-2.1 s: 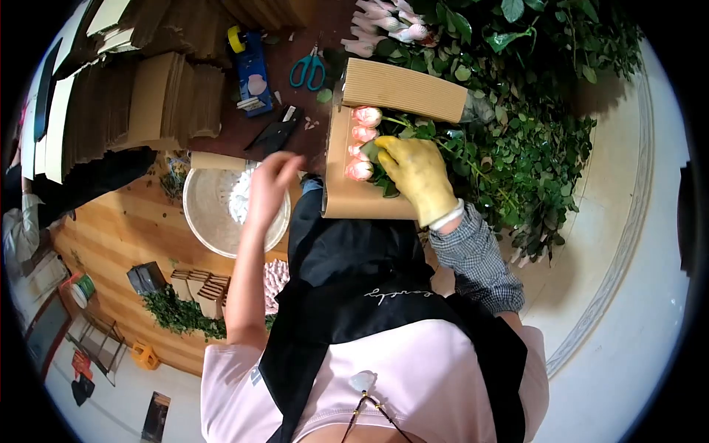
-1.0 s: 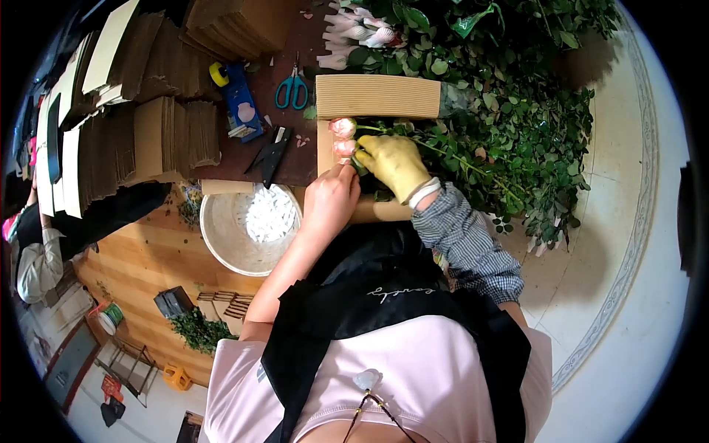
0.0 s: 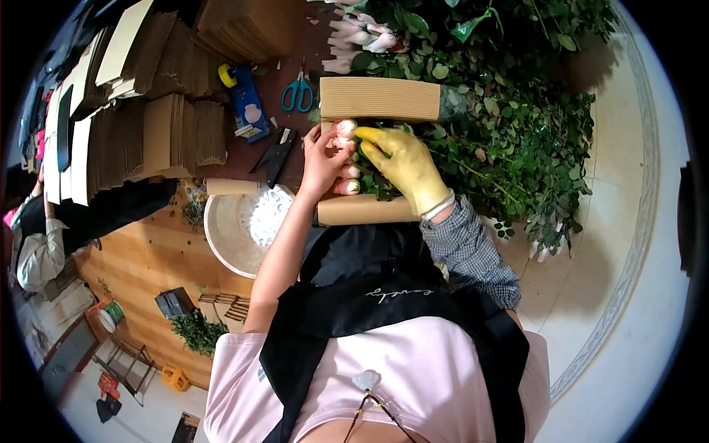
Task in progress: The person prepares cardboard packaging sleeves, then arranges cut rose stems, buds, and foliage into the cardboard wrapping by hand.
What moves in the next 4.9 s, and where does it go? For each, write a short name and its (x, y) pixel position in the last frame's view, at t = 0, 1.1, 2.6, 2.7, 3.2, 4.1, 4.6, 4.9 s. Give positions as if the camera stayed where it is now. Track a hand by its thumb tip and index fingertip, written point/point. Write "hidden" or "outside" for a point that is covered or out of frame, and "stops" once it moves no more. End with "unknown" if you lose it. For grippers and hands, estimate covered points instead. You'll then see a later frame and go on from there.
corrugated cardboard wrapping sheet: (360, 205) (367, 209) (361, 177) (360, 183) (361, 184) (396, 162) stops
small cardboard divider: hidden hidden (235, 154) (318, 178) (333, 153) (352, 151) stops
rose stem with white bud sleeve: hidden hidden hidden hidden hidden outside (517, 25) (444, 88)
left hand: (350, 149)/(338, 133) (345, 148)/(332, 134) (218, 164)/(220, 159) (309, 159)/(311, 165) (348, 157)/(329, 158) (375, 208)/(373, 184) stops
right hand: (365, 146)/(361, 131) (404, 233)/(391, 218) (368, 154)/(358, 131) (366, 153)/(358, 131) (371, 169)/(366, 134) (520, 7)/outside (543, 62)/(553, 45) (490, 117)/(494, 100)

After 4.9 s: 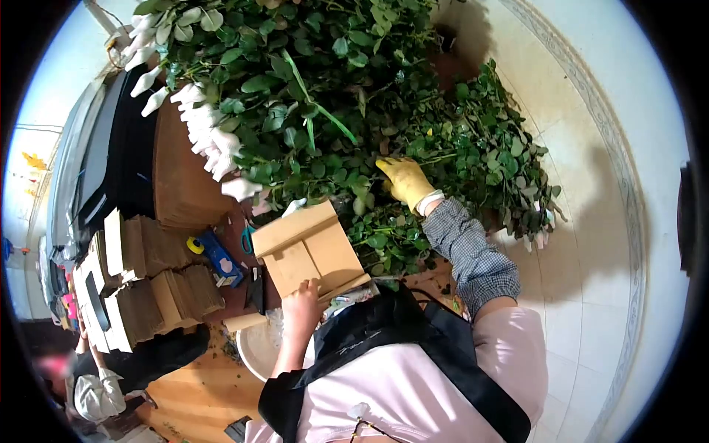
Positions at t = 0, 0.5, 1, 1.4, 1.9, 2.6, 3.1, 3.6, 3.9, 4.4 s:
rose stem with white bud sleeve: (338, 179) (306, 185) stops
rose stem with white bud sleeve: hidden (336, 133) (391, 139) (391, 253) (373, 259) (377, 264) (376, 270) (376, 271) (377, 270) (379, 279)
rose stem with white bud sleeve: hidden hidden hidden hidden hidden hidden hidden outside outside (393, 243)
left hand: (325, 303)/(315, 286) (326, 302)/(315, 285) (330, 299)/(309, 285) (314, 298)/(313, 285) (316, 298)/(309, 286) (317, 297)/(311, 287) (316, 297)/(312, 287) (319, 297)/(314, 287) (316, 295)/(310, 284) (308, 291)/(297, 281)
right hand: (387, 176)/(381, 159) (352, 139)/(348, 136) (449, 147)/(431, 139) (411, 245)/(405, 238) (385, 202)/(384, 196) (384, 253)/(382, 255) (356, 146)/(345, 118) outside outside (427, 233)/(424, 233)

